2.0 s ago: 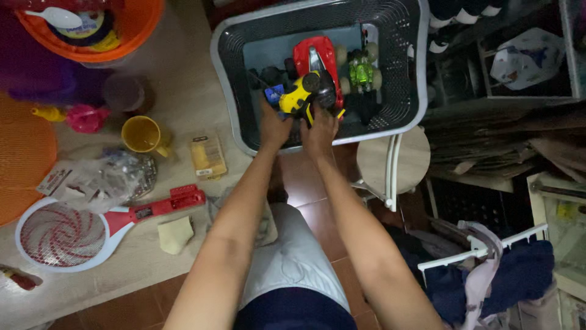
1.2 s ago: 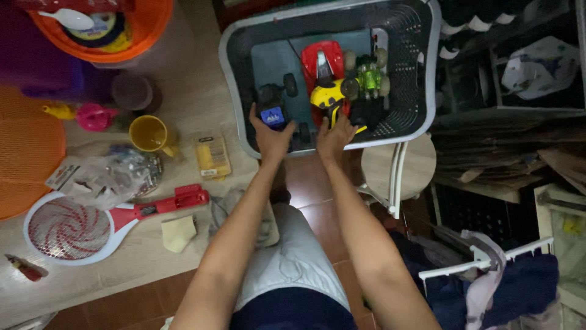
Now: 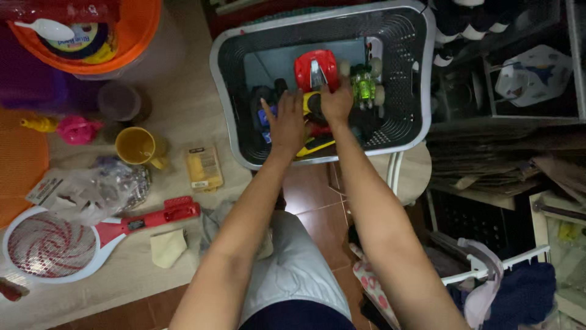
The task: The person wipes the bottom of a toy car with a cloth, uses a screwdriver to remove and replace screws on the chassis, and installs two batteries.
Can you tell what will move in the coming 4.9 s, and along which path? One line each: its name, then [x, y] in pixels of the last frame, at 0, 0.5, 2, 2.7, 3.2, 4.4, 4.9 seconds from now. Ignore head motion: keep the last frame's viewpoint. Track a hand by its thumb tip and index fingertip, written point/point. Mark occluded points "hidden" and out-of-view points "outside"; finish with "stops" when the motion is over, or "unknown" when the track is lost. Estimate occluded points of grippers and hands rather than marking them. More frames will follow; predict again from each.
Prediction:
red toy sports car: [317, 89] [308, 96] [203, 236] [87, 308] outside outside outside
pale yellow cloth: [168, 248] [168, 248] [168, 248] [168, 248] [184, 215] outside outside
left hand: [310, 125]/[299, 89] [299, 120]/[296, 92] [230, 231]/[190, 188] [145, 261]/[111, 231] [25, 314]/[75, 272] outside outside
right hand: [325, 84]/[335, 74] [305, 83]/[323, 75] [257, 180]/[256, 163] [163, 252]/[161, 243] [191, 223]/[184, 209] outside outside

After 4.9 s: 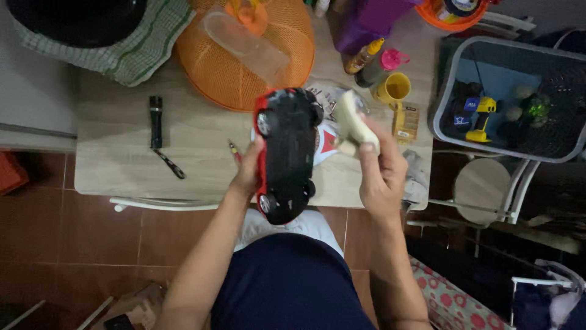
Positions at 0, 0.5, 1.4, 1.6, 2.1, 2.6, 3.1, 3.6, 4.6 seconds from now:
red toy sports car: [286, 156] [265, 141] [278, 137] [286, 132] [264, 141] [259, 148] [261, 146] [261, 165] [273, 189]
pale yellow cloth: [353, 126] [270, 158] [345, 118] [331, 123] [311, 187] [273, 133] [271, 140] [365, 126] [324, 131]
left hand: [256, 135]/[288, 129] [224, 116]/[269, 107] [231, 123]/[283, 106] [256, 114]/[288, 114] [249, 118]/[286, 120] [266, 143]/[289, 140] [278, 151]/[287, 144] [268, 155]/[289, 166] [294, 166]/[308, 198]
right hand: [364, 142]/[361, 119] [287, 185]/[274, 165] [353, 134]/[343, 128] [341, 143]/[327, 129] [333, 175]/[322, 169] [293, 168]/[288, 141] [283, 181]/[278, 153] [365, 154]/[368, 126] [331, 149]/[331, 125]

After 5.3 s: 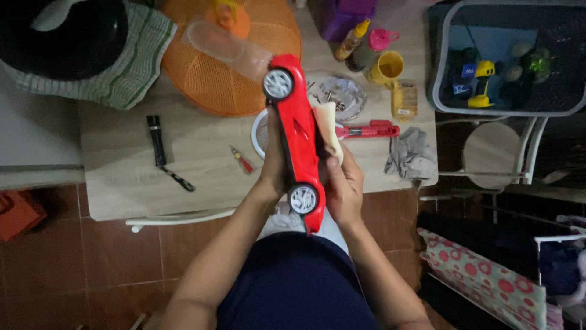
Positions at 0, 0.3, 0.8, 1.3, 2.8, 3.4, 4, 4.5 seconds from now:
red toy sports car: [297, 142] [278, 121] [293, 96] [292, 122] [214, 188] [250, 179] [211, 204] [203, 198]
pale yellow cloth: [328, 131] [331, 158] [346, 171] [331, 195] [344, 158] stops
red and yellow screwdriver: [242, 160] [242, 160] [242, 160] [242, 160] [242, 160] [219, 168] [200, 174] [45, 195]
left hand: [266, 113]/[310, 116] [235, 106]/[277, 99] [281, 116]/[265, 94] [279, 133]/[289, 105] [169, 165]/[223, 148] [210, 175]/[253, 151] [169, 203]/[196, 183] [159, 194]/[196, 174]
right hand: [332, 157]/[325, 138] [335, 177]/[323, 156] [361, 146]/[349, 129] [340, 157]/[321, 163] [356, 157]/[366, 152] [308, 165]/[307, 162] [244, 169]/[241, 155] [256, 169]/[246, 149]

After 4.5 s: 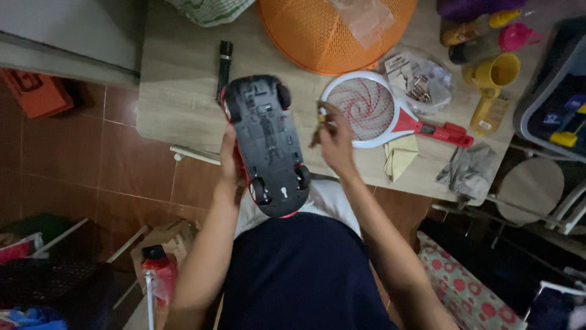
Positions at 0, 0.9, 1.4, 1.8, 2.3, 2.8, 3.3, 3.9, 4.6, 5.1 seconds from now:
red toy sports car: [267, 145] [399, 151] [440, 150] [445, 148] [445, 152] [435, 161] [442, 174] [443, 175] [449, 183] [453, 184]
red and yellow screwdriver: [320, 121] outside outside outside outside outside outside outside outside outside
left hand: [227, 126]/[263, 116] [376, 131]/[397, 135] [440, 157]/[434, 125] [448, 161]/[439, 121] [451, 167]/[444, 134] [435, 149]/[436, 136] [430, 133]/[450, 139] [431, 132]/[453, 138] [450, 141]/[459, 134] [469, 152]/[458, 136]
right hand: [322, 129]/[321, 105] [466, 189]/[458, 154] [487, 173]/[473, 145] [493, 171]/[476, 145] [500, 172]/[483, 151] [517, 150]/[542, 140] [534, 145]/[578, 127] [540, 144]/[578, 127] [544, 147]/outside [540, 155]/outside

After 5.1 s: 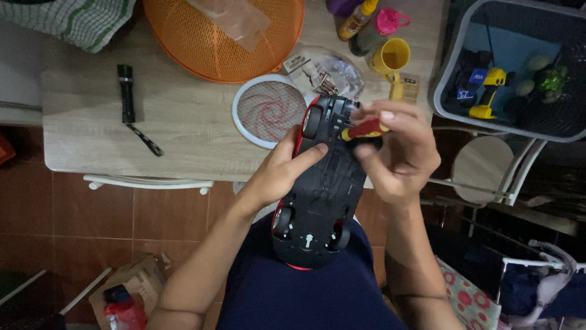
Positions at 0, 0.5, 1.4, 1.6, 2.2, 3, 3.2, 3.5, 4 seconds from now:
red toy sports car: [322, 182] [320, 177] [308, 167] [265, 148] [213, 143] [217, 145] stops
red and yellow screwdriver: [363, 129] [361, 128] [337, 114] [274, 113] [206, 130] [213, 126] [198, 120] [213, 121] [218, 120]
left hand: [324, 147]/[325, 131] [319, 146]/[313, 119] [301, 136]/[296, 114] [250, 128]/[239, 111] [203, 127]/[193, 115] [219, 135]/[200, 109] [218, 138]/[193, 108] [219, 140]/[192, 106] [223, 138]/[195, 101]
right hand: [361, 141]/[385, 115] [347, 141]/[380, 114] [330, 122]/[347, 98] [274, 119]/[279, 103] [203, 135]/[205, 128] [207, 123]/[218, 123] [196, 122]/[200, 113] [206, 119]/[215, 117] [217, 118]/[224, 113]

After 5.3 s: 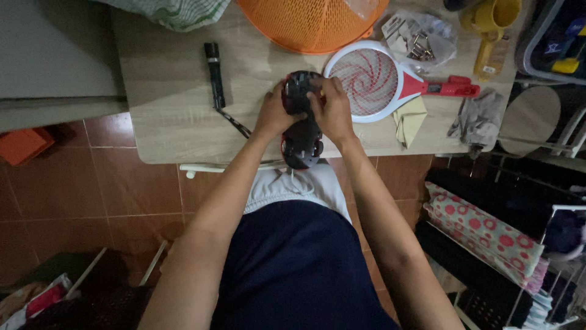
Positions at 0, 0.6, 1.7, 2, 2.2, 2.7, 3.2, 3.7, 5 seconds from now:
red toy sports car: [301, 119] [302, 117] [302, 115] [313, 112] [326, 121] [337, 128] [341, 127] [337, 121] [336, 118]
red and yellow screwdriver: [317, 93] [319, 89] [322, 97] [350, 97] [369, 109] [386, 115] [392, 120] [391, 124] [387, 129]
left hand: [306, 117]/[284, 76] [305, 113]/[282, 74] [306, 107]/[281, 90] [314, 105]/[293, 71] [329, 113]/[309, 69] [340, 122]/[317, 73] [343, 120]/[319, 72] [340, 118]/[315, 69] [341, 121]/[316, 66]
right hand: [313, 94]/[315, 82] [310, 91]/[321, 79] [321, 97]/[329, 83] [352, 107]/[364, 95] [368, 114]/[385, 100] [384, 124]/[415, 116] [388, 127]/[424, 109] [388, 129]/[411, 107] [372, 120]/[385, 107]

